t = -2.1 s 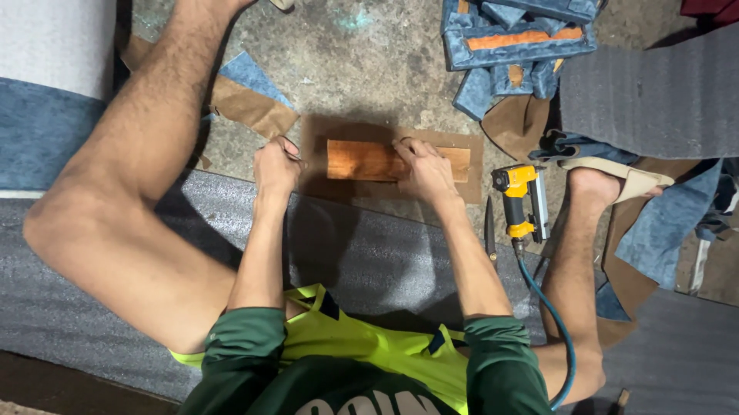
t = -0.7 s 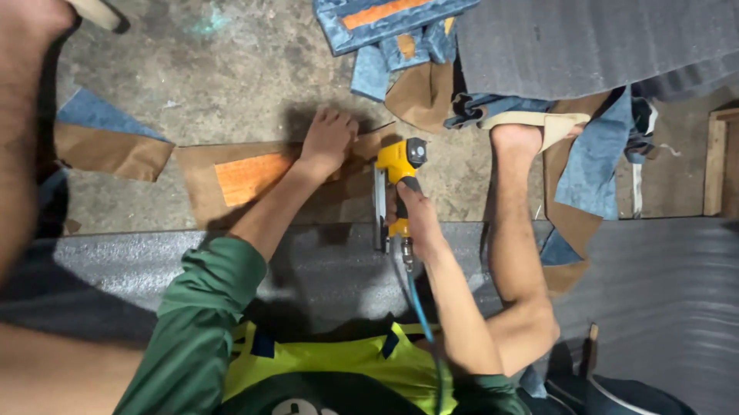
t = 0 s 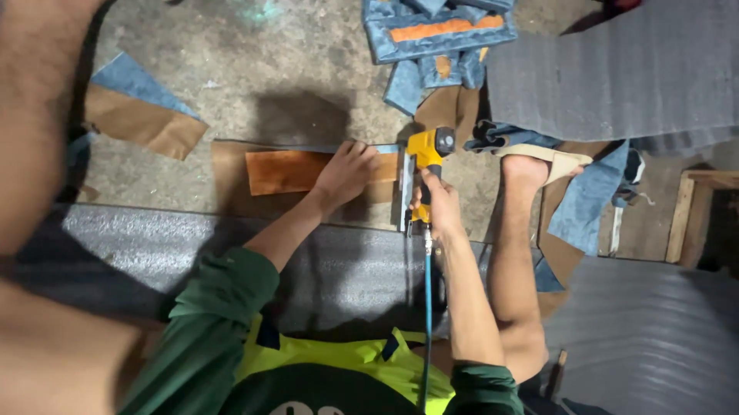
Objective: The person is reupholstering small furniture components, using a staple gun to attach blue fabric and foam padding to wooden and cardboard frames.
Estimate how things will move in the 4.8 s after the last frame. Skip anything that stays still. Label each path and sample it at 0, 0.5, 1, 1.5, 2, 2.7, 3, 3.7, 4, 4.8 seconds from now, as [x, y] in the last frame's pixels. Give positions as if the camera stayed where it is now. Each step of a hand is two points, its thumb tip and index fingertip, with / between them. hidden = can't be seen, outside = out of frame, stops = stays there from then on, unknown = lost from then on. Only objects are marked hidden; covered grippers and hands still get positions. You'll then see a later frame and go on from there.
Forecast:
wooden slat with blue fabric cover: [323, 172] [318, 169] [328, 165] [330, 161] [337, 162] [338, 154] [344, 152] [316, 149] [309, 160] [303, 165]
yellow pneumatic staple gun: [424, 173] [410, 171] [393, 184] [391, 176] [381, 171] [312, 167] [291, 174] [396, 257] [404, 263] [413, 265]
left hand: [366, 168]/[369, 166] [368, 171]/[368, 169] [319, 155]/[333, 141] [286, 171]/[289, 166] [298, 169]/[303, 152] [289, 154]/[266, 140] [247, 142]/[242, 134] [354, 187]/[355, 170] [355, 179]/[355, 171] [380, 166]/[371, 157]
right hand: [425, 172]/[416, 178] [412, 172]/[407, 189] [398, 185]/[390, 204] [400, 173]/[394, 190] [389, 166]/[381, 177] [321, 166]/[316, 174] [299, 175]/[296, 180] [371, 269]/[393, 258] [370, 278]/[395, 263] [385, 281]/[411, 269]

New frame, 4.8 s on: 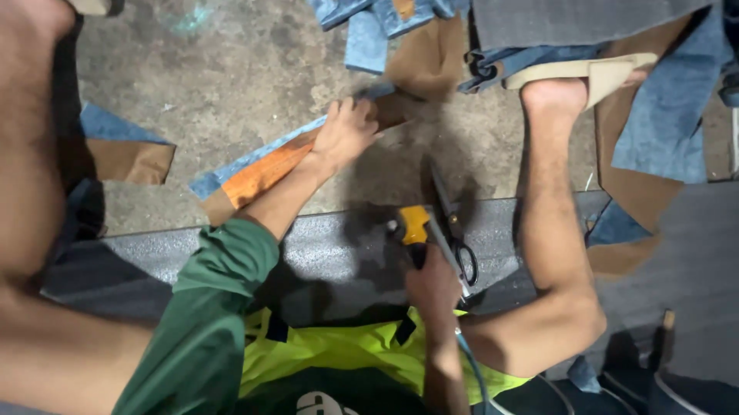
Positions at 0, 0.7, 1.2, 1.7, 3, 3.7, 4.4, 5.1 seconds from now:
wooden slat with blue fabric cover: [298, 153] [295, 163] [303, 149] [304, 143] [299, 125] [294, 132] [291, 123] [290, 122]
yellow pneumatic staple gun: [421, 239] [363, 163] [334, 178] [326, 187] [291, 219] [252, 236] [260, 250] [240, 243]
left hand: [378, 135]/[368, 127] [368, 123]/[365, 109] [356, 108]/[355, 99] [334, 144]/[332, 131] [310, 167]/[290, 145] [283, 151]/[277, 146] [272, 177]/[261, 157] [264, 161]/[253, 145]
right hand: [401, 257]/[429, 240] [398, 166]/[399, 181] [383, 174]/[383, 193] [389, 164]/[388, 181] [374, 170]/[374, 183] [339, 190]/[338, 197] [340, 184]/[342, 199] [314, 189]/[323, 205]

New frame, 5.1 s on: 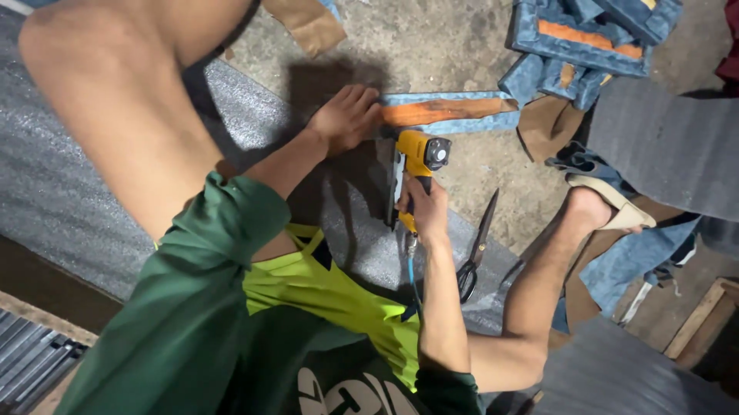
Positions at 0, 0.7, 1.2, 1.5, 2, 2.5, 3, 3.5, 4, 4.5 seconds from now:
wooden slat with blue fabric cover: [418, 114] [427, 142] [382, 144] [360, 123] [347, 167] [377, 178] [444, 189] [445, 172] [439, 157] [346, 88]
yellow pneumatic staple gun: [416, 173] [410, 232] [362, 237] [386, 252] [386, 252] [386, 252] [386, 252] [386, 252] [386, 252] [390, 231]
black-handled scissors: [477, 251] [460, 253] [450, 254] [444, 255] [458, 270] stops
left hand: [373, 128]/[373, 110] [377, 134]/[365, 116] [342, 136]/[374, 114] [339, 143]/[350, 99] [390, 191]/[408, 179] [414, 203]/[441, 188] [436, 202]/[471, 182] [435, 183]/[457, 153] [451, 153]/[456, 132] [411, 167]/[420, 157]
right hand: [408, 175]/[405, 192] [408, 227]/[415, 217] [408, 230]/[418, 216] [427, 279]/[445, 275] [445, 197]/[438, 196] [471, 217]/[473, 207] [517, 216]/[532, 215] [468, 190]/[484, 190] [426, 195]/[443, 179] [357, 258]/[403, 228]

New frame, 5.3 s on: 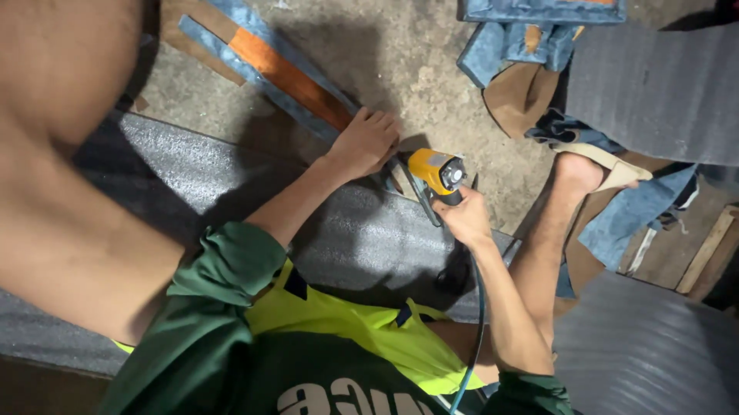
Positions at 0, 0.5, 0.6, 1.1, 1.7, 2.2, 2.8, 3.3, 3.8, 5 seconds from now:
wooden slat with blue fabric cover: [303, 92] [289, 86] [288, 81] [474, 312] [484, 338] [442, 291] [443, 294] [447, 282] [460, 266] [475, 251]
yellow pneumatic staple gun: [433, 181] [449, 167] [449, 174] [470, 216] stops
left hand: [394, 150]/[392, 139] [374, 171]/[378, 166] [376, 168]/[380, 167] [482, 355]/[505, 341] [492, 361]/[510, 349] [416, 282]/[430, 269] [442, 296]/[476, 297] [484, 292]/[483, 271] [479, 290]/[494, 277] [453, 271]/[469, 269]
right hand: [434, 202]/[436, 193] [441, 200]/[460, 181] [439, 214]/[467, 190] [439, 286]/[460, 263] [461, 317]/[475, 306] [439, 307]/[440, 281] [423, 290]/[437, 280] [420, 271]/[440, 261] [426, 261]/[451, 251] [481, 262]/[488, 233]

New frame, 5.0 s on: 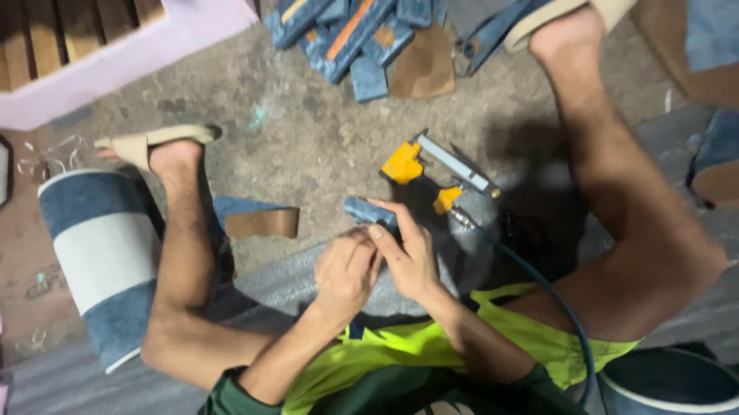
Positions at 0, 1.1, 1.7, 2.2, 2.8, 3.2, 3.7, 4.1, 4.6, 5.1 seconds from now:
wooden slat with blue fabric cover: [372, 219] [379, 242] [300, 230] [303, 226] [304, 220] [304, 222] [369, 235] [392, 226] [377, 289] [369, 288]
yellow pneumatic staple gun: [435, 174] [435, 174] [440, 146] [419, 192] [412, 178] [410, 156] [441, 166] stops
left hand: [379, 243]/[375, 235] [400, 182]/[399, 175] [375, 216]/[359, 190] [369, 215]/[362, 188] [364, 208]/[363, 184] [370, 231]/[359, 196] [312, 241]/[293, 235] [392, 250]/[379, 228] [410, 280]/[420, 266] [418, 278]/[414, 266]
right hand: [378, 224]/[372, 199] [400, 196]/[403, 155] [440, 169]/[452, 136] [424, 210]/[417, 205] [415, 196]/[417, 191] [419, 187]/[413, 161] [480, 268]/[471, 245] [462, 214]/[451, 195] [455, 264]/[453, 256] [453, 261]/[450, 256]

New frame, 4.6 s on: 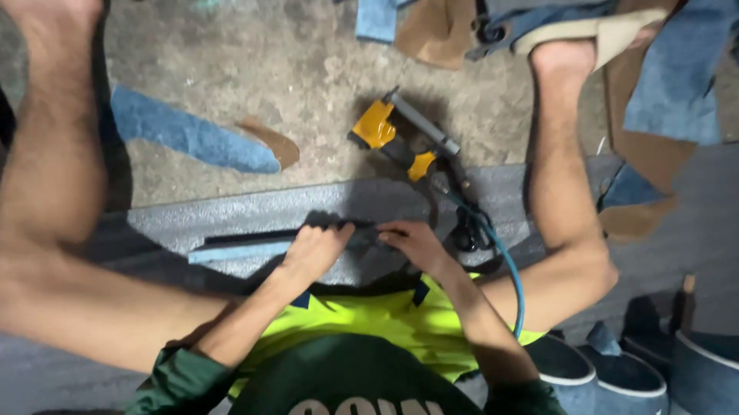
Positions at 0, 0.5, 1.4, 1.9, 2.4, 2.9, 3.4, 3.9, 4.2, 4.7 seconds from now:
wooden slat with blue fabric cover: [294, 244] [286, 243] [355, 208] [350, 211] [268, 239] [255, 204] [248, 211] [298, 226] [376, 259] [359, 275]
yellow pneumatic staple gun: [402, 135] [402, 135] [402, 135] [402, 135] [399, 132] [394, 202] [403, 181] [425, 193] stops
left hand: [333, 243]/[347, 231] [344, 243]/[343, 230] [361, 222]/[361, 187] [372, 216]/[356, 191] [354, 228]/[351, 216] [337, 205]/[344, 195] [335, 226]/[344, 212] [371, 254]/[379, 237] [339, 293]/[350, 276] [327, 288]/[363, 273]
right hand: [384, 238]/[381, 229] [383, 234]/[379, 228] [393, 211]/[400, 204] [357, 237]/[367, 232] [384, 157]/[401, 122] [402, 225]/[405, 217] [396, 205]/[405, 182] [343, 293]/[351, 250] [376, 268]/[375, 242] [345, 277]/[366, 258]

